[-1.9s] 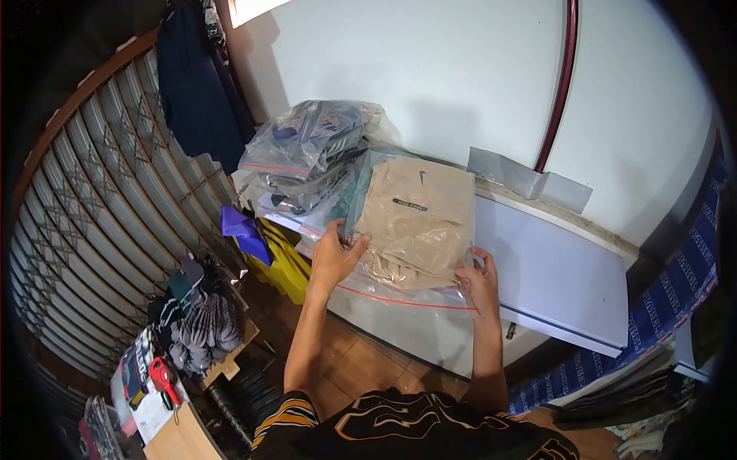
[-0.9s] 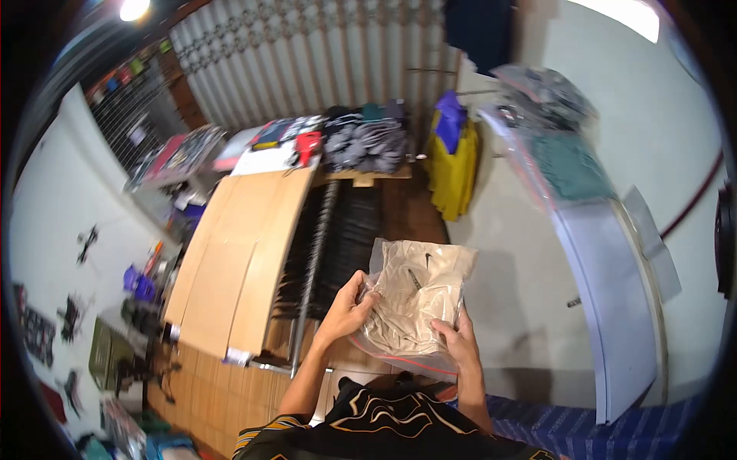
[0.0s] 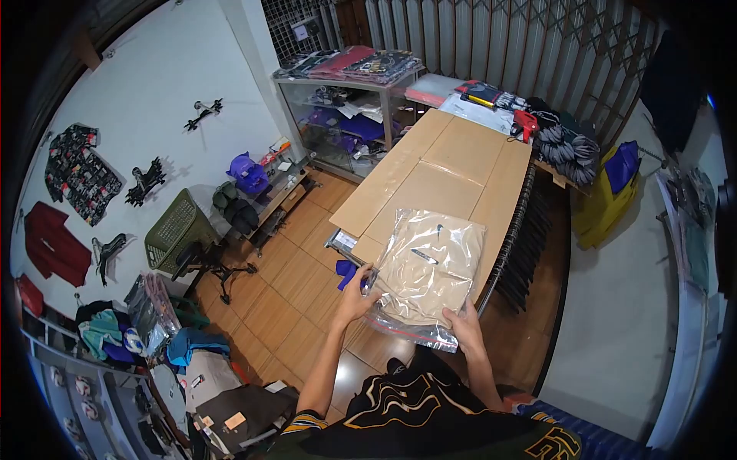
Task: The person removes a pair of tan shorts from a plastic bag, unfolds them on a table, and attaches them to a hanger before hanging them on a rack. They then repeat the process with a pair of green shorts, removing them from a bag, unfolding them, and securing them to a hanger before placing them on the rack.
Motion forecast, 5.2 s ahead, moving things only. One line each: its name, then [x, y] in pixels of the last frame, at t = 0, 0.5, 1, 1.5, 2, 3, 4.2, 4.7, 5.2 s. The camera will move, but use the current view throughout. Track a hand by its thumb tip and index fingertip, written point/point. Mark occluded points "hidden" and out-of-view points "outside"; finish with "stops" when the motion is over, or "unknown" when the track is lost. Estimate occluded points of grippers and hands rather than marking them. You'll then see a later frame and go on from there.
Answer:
tan shorts: [428, 267] [417, 210] [429, 178] [419, 174] [410, 178] stops
clear plastic zip bag: [425, 275] [419, 227] [429, 197] [424, 199] [421, 201] stops
left hand: [382, 294]/[371, 263] [377, 236]/[372, 216] [390, 204]/[385, 187] [382, 213]/[378, 194] [375, 217]/[372, 195] [423, 259]/[429, 252] [430, 256]/[431, 254] [427, 251]/[430, 247] [416, 231]/[419, 222]
right hand: [444, 310]/[455, 288] [434, 259]/[446, 243] [443, 226]/[453, 220] [437, 253]/[441, 253] [433, 265]/[433, 263] [435, 266]/[433, 266] [437, 266]/[434, 269] [433, 264]/[432, 268] [423, 262]/[435, 266]

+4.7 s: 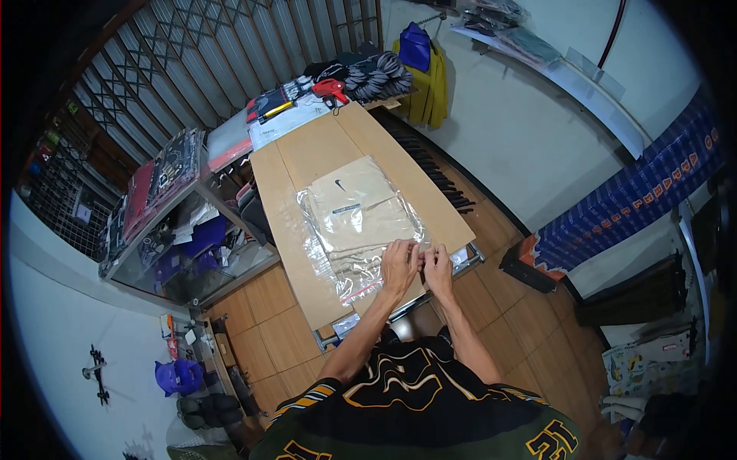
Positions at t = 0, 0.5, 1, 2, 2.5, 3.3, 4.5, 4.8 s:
tan shorts: [358, 221] [358, 221] [358, 221] [358, 221] [358, 221] [359, 217] [372, 245] [374, 244]
left hand: [417, 248]/[414, 244] [394, 247]/[388, 238] [390, 277]/[386, 264] [369, 276]/[364, 267] [321, 222]/[310, 215] [329, 213]/[309, 198] [309, 205]/[297, 205] [305, 189]/[301, 196]
right hand: [426, 251]/[429, 254] [419, 259]/[428, 250] [409, 264]/[426, 244] [408, 265]/[426, 243] [409, 265]/[423, 245] [379, 267]/[380, 256] [383, 286]/[393, 260] [374, 287]/[388, 258]

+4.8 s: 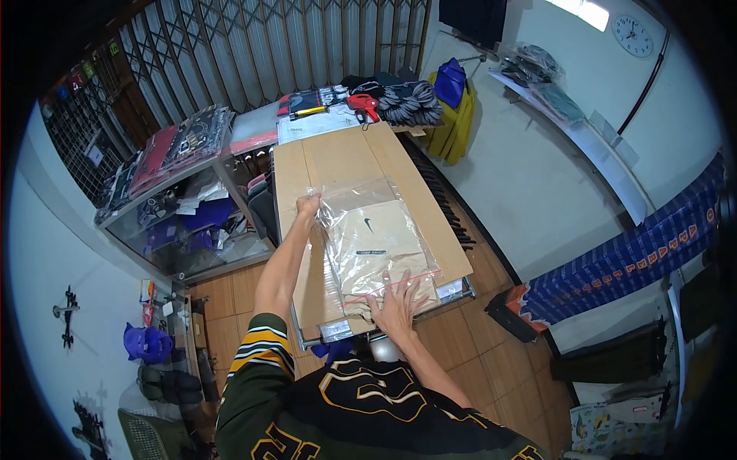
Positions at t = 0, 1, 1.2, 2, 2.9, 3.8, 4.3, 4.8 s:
clear plastic zip bag: [374, 236] [298, 143] [225, 181] [198, 317] [221, 209] [265, 114] [262, 128] [266, 135]
left hand: [321, 192]/[316, 198] [214, 101]/[218, 103] [129, 188]/[136, 184] [116, 306]/[120, 307] [165, 164]/[170, 166] [235, 82]/[239, 84] [239, 97]/[241, 99] [240, 107]/[239, 110]
right hand: [371, 298]/[389, 274] [367, 300]/[386, 275] [366, 296]/[387, 273] [211, 292]/[213, 286] [240, 158]/[241, 160] [274, 72]/[280, 69] [240, 127]/[252, 120] [250, 138]/[265, 132]

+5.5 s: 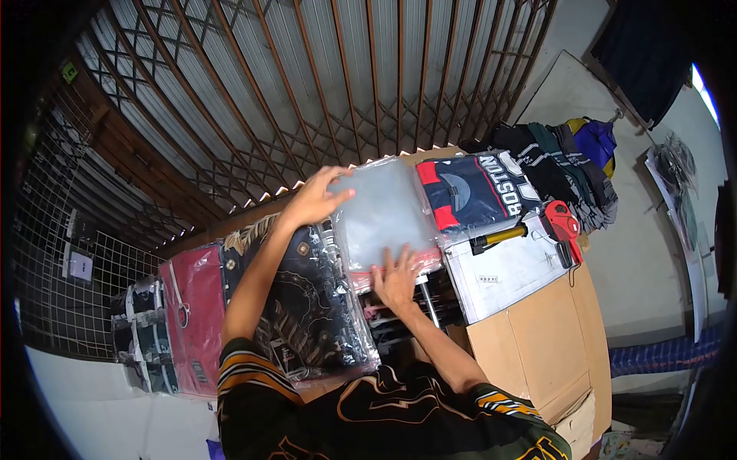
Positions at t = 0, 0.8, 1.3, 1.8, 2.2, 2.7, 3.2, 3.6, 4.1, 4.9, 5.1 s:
tan shorts: [578, 426] [578, 426] [578, 426] [578, 426] [578, 426] [578, 426] [578, 426] [570, 439] [561, 436] [572, 418] [571, 419]
clear plastic zip bag: [383, 219] [387, 239] stops
left hand: [352, 194]/[350, 174] [416, 450]/[414, 442] outside outside outside outside outside outside outside [564, 432]/[566, 423] [559, 422]/[552, 420]
right hand: [374, 268]/[390, 249] [416, 409]/[423, 402] [443, 458]/[448, 450] outside outside outside outside [603, 448]/[605, 443] [580, 440]/[583, 430] [574, 454]/[584, 441] [574, 454]/[583, 441]

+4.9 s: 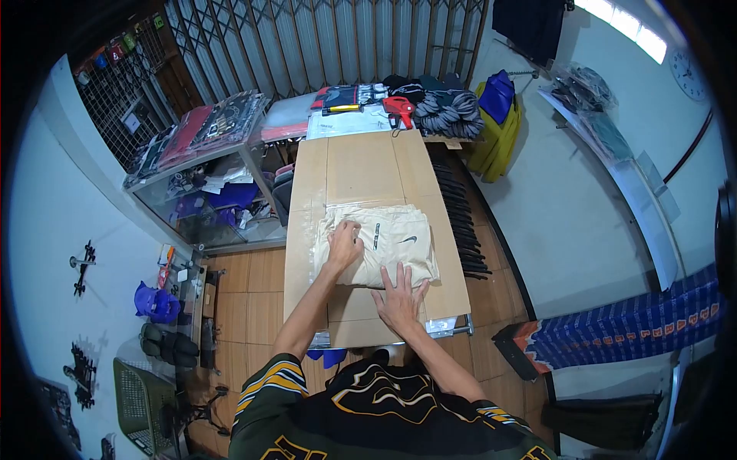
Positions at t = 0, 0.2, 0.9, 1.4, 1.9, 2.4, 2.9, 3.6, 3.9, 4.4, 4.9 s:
tan shorts: [381, 245] [377, 242] [369, 247] [370, 279] [372, 274] stops
left hand: [357, 241]/[356, 225] [350, 222]/[337, 210] [348, 291]/[350, 285] [364, 319]/[359, 303] [377, 314]/[367, 289] [353, 333]/[344, 315] [243, 426]/[239, 419] [182, 439]/[181, 436] [156, 428]/[156, 426] [104, 422]/[105, 420] [90, 409]/[93, 410]
right hand: [375, 293]/[385, 268] [374, 290]/[383, 266] [433, 273]/[424, 267] [429, 312]/[448, 296] [383, 310]/[398, 286] [380, 319]/[393, 293] [242, 399]/[234, 383] [200, 398]/[197, 387] [149, 386]/[146, 378] [96, 372]/[99, 366] [89, 357]/[93, 355]

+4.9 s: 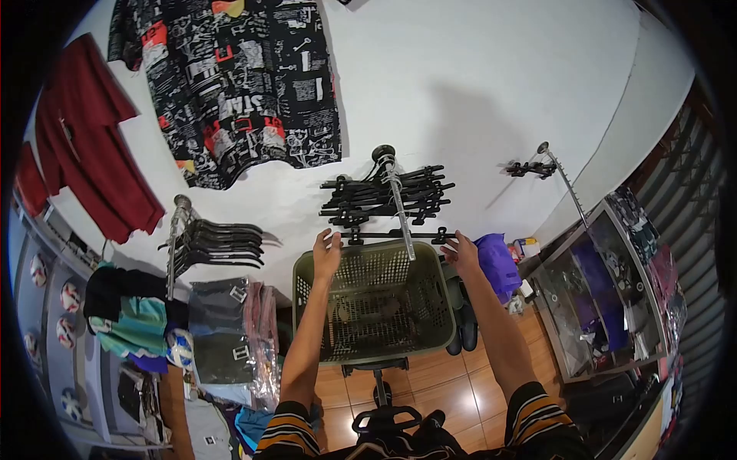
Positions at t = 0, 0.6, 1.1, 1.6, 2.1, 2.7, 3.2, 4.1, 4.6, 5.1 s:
black clip hanger: [394, 236] [442, 297] outside outside hidden hidden hidden hidden hidden hidden
left hand: [338, 233]/[331, 230] [382, 297]/[381, 294] outside outside unknown
right hand: [457, 232]/[454, 234] [498, 295]/[494, 296] outside unknown

